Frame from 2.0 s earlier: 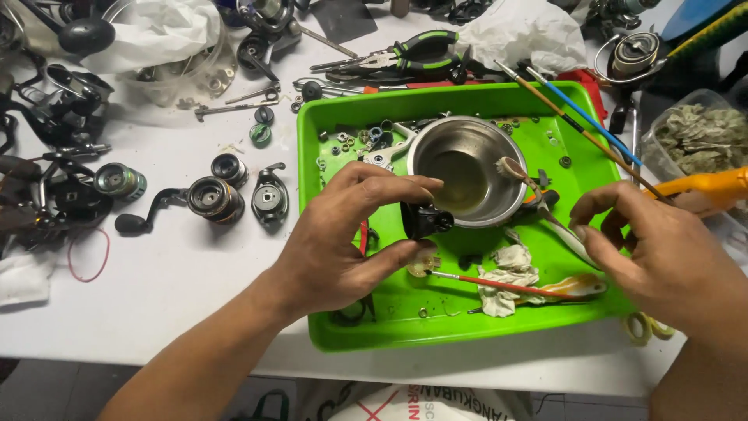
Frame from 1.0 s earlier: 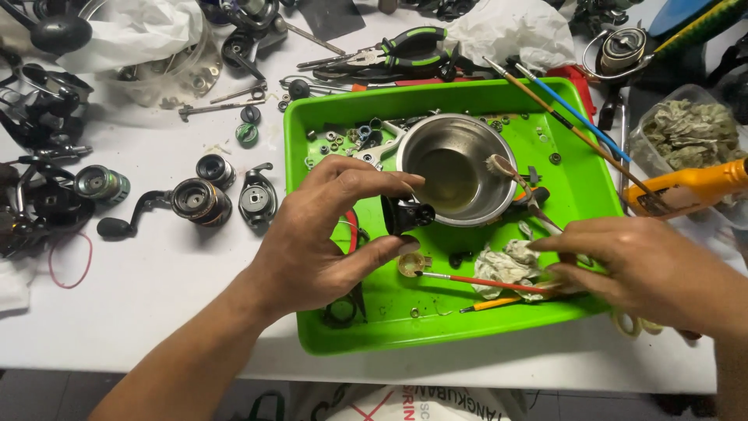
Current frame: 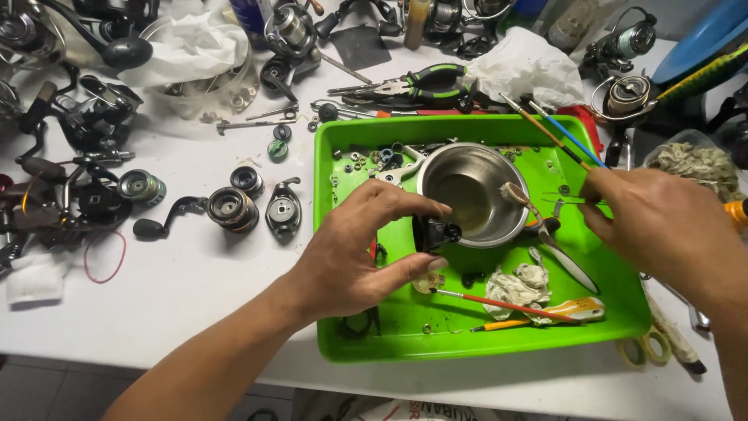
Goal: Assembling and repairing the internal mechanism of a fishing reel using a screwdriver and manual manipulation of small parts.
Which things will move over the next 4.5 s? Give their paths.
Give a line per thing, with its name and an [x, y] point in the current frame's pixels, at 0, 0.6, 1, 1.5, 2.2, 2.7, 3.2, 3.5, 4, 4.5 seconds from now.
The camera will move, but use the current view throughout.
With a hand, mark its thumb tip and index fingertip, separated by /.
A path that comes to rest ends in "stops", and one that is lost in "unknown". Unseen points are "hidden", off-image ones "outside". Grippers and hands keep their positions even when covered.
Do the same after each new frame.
black fishing reel rotor: [435, 233] [446, 264] [453, 274] [470, 287] [474, 287] [476, 284] [450, 270] [451, 284] [449, 290] [447, 291]
metal tweezers: [579, 200] [616, 225] [580, 256] [572, 311] [565, 314] [562, 313] [569, 301] [560, 306] [540, 317] [524, 328]
left hand: [436, 261]/[439, 213] [445, 289]/[452, 245] [464, 309]/[457, 250] [480, 301]/[457, 273] [478, 293]/[462, 276] [483, 290]/[461, 272] [459, 291]/[461, 247] [464, 303]/[477, 264] [464, 308]/[475, 274] [466, 310]/[477, 276]
right hand: [587, 216]/[595, 199] [603, 254]/[582, 210] [569, 272]/[540, 253] [550, 312]/[553, 286] [545, 308]/[543, 292] [538, 303]/[538, 289] [544, 308]/[561, 285] [532, 313]/[526, 295] [511, 332]/[504, 309] [509, 340]/[500, 317]

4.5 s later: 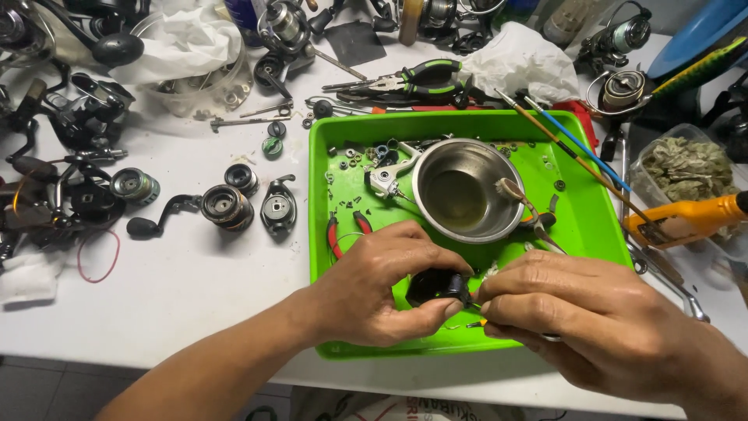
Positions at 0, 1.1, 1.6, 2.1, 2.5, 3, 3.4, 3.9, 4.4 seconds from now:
black fishing reel rotor: [438, 288] [439, 288] [438, 291] [435, 285] [428, 278] [447, 272] [445, 265] [430, 246] [429, 250]
metal tweezers: [514, 324] [528, 292] [524, 280] [523, 277] [529, 280] [611, 301] [580, 266] [563, 256] [524, 267]
left hand: [457, 306]/[468, 273] [456, 303]/[468, 278] [456, 310]/[471, 286] [459, 303]/[470, 280] [455, 290]/[468, 271] [455, 299]/[463, 259] [451, 292]/[457, 249] [436, 266]/[442, 225] [429, 269]/[433, 224]
right hand: [499, 336]/[491, 312] [507, 308]/[503, 296] [511, 295]/[504, 289] [508, 292]/[503, 286] [513, 296]/[503, 285] [575, 308]/[576, 279] [560, 269]/[560, 258] [552, 276]/[569, 258] [504, 281]/[512, 259]

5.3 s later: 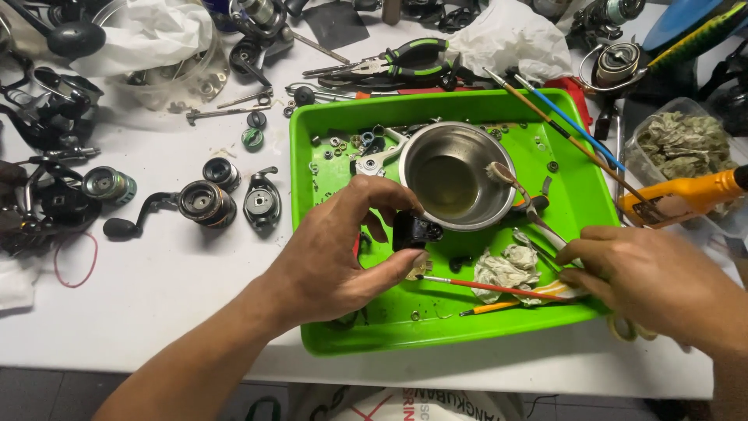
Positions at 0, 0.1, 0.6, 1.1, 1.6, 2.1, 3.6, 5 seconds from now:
black fishing reel rotor: [414, 232] [413, 231] [410, 231] [411, 233] [406, 235] [406, 239] [388, 231] [361, 233]
black and orange screwdriver: [529, 206] [529, 206] [530, 204] [627, 240] [501, 323] [468, 324] [388, 339] [381, 234]
left hand: [416, 257]/[411, 205] [414, 256]/[411, 206] [411, 257]/[410, 200] [427, 261]/[423, 210] [426, 264]/[420, 210] [424, 266]/[422, 212] [428, 277]/[413, 196] [395, 232]/[432, 213]
right hand: [564, 280]/[564, 269] [574, 257]/[576, 238] [541, 222]/[530, 196] [669, 264]/[675, 218] [550, 348]/[571, 281] [532, 339]/[553, 280] [447, 346]/[462, 300] [499, 222]/[500, 200]

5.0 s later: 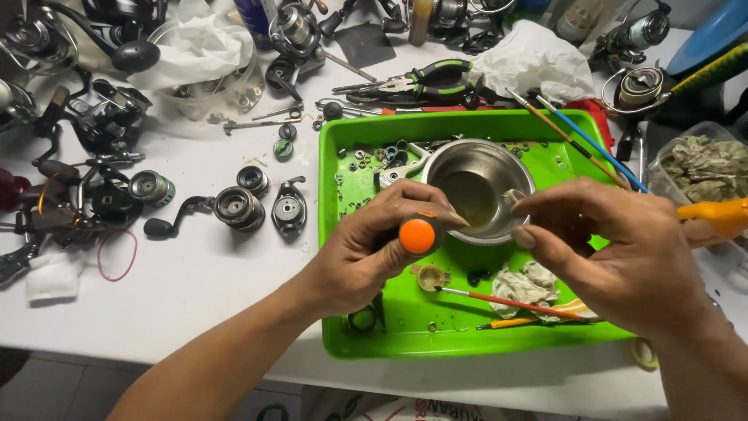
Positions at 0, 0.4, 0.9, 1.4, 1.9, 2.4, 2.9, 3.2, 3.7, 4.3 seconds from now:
black and orange screwdriver: [420, 235] [399, 223] [414, 223] [431, 226] [431, 225] [432, 216] [439, 211] [438, 208] [437, 205] [418, 204]
small black bail arm lever: [478, 277] [478, 277] [480, 280] [470, 266] [452, 249] [439, 248] [423, 244] [423, 245] [419, 250] [415, 251]
left hand: [420, 240]/[455, 224] [400, 234]/[445, 209] [415, 239]/[449, 214] [427, 251]/[467, 239] [428, 257]/[469, 237] [429, 254]/[466, 235] [431, 250]/[463, 230] [433, 247]/[462, 227] [431, 248]/[462, 229] [427, 246]/[448, 228]
right hand: [519, 236]/[520, 214] [499, 284]/[496, 268] [494, 292]/[493, 277] [485, 281]/[479, 264] [473, 267]/[474, 248] [466, 270]/[468, 254] [455, 273]/[462, 261] [454, 276]/[461, 265] [452, 279]/[457, 269] [451, 276]/[455, 266]

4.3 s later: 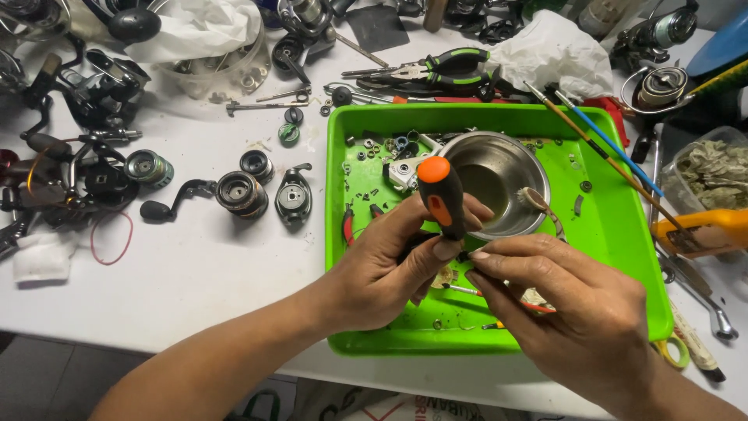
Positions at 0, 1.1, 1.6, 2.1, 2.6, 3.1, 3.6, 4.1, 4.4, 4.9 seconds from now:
black fishing reel rotor: [416, 243] hidden [418, 268] [414, 274] [409, 281] [409, 275] [404, 267] [401, 278] [403, 284] [401, 278]
black and orange screwdriver: [443, 200] [418, 274] [427, 351] [387, 293] [355, 171] [379, 151] [369, 136] [399, 150] [404, 152] [397, 143]
small black bail arm lever: [465, 256] hidden hidden [451, 278] [427, 282] [439, 266] [451, 251] [446, 270] [446, 270] [454, 246]
left hand: [452, 245]/[472, 226] [446, 269]/[464, 255] [473, 294]/[461, 270] [437, 261]/[444, 262] [400, 211]/[408, 203] [411, 193]/[420, 192] [400, 177]/[418, 188] [415, 187]/[435, 201] [422, 192]/[441, 206] [419, 195]/[433, 196]
right hand: [472, 277]/[477, 267] [463, 287]/[464, 277] [464, 293]/[465, 278] [452, 296]/[447, 279] [442, 290]/[426, 272] [444, 286]/[426, 264] [454, 268]/[443, 243] [462, 281]/[443, 253] [464, 278]/[449, 260] [469, 252]/[459, 237]

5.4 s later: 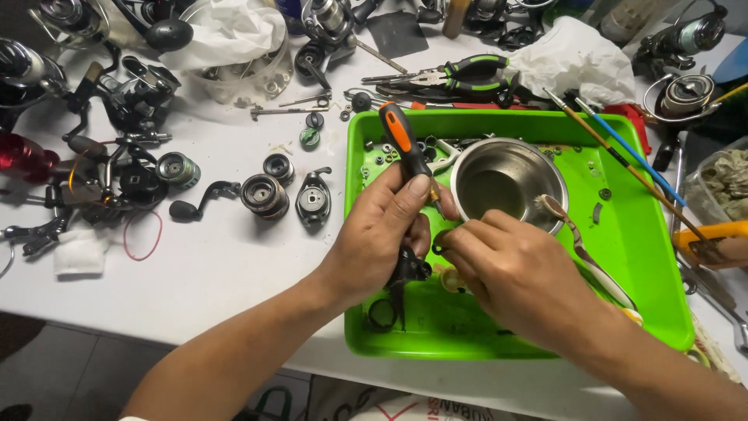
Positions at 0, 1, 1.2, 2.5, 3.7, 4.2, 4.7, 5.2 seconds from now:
black fishing reel rotor: [408, 269] [411, 309] [416, 286] [418, 294] [404, 266] [410, 256] [412, 254] [424, 259]
black and orange screwdriver: [407, 146] [491, 207] [544, 215] [488, 237] [467, 219] [470, 213] [473, 213] [471, 221]
left hand: [424, 179]/[440, 196] [471, 247]/[466, 265] [457, 207]/[467, 230] [457, 213]/[462, 233] [419, 183]/[434, 208] [420, 191]/[431, 203] [417, 182]/[434, 217] [426, 191]/[458, 211]
right hand: [452, 253]/[452, 253] [490, 204]/[479, 191] [542, 225]/[548, 193] [493, 242]/[478, 220] [481, 203]/[479, 204] [488, 193]/[484, 208] [491, 193]/[486, 209] [483, 201]/[472, 215]

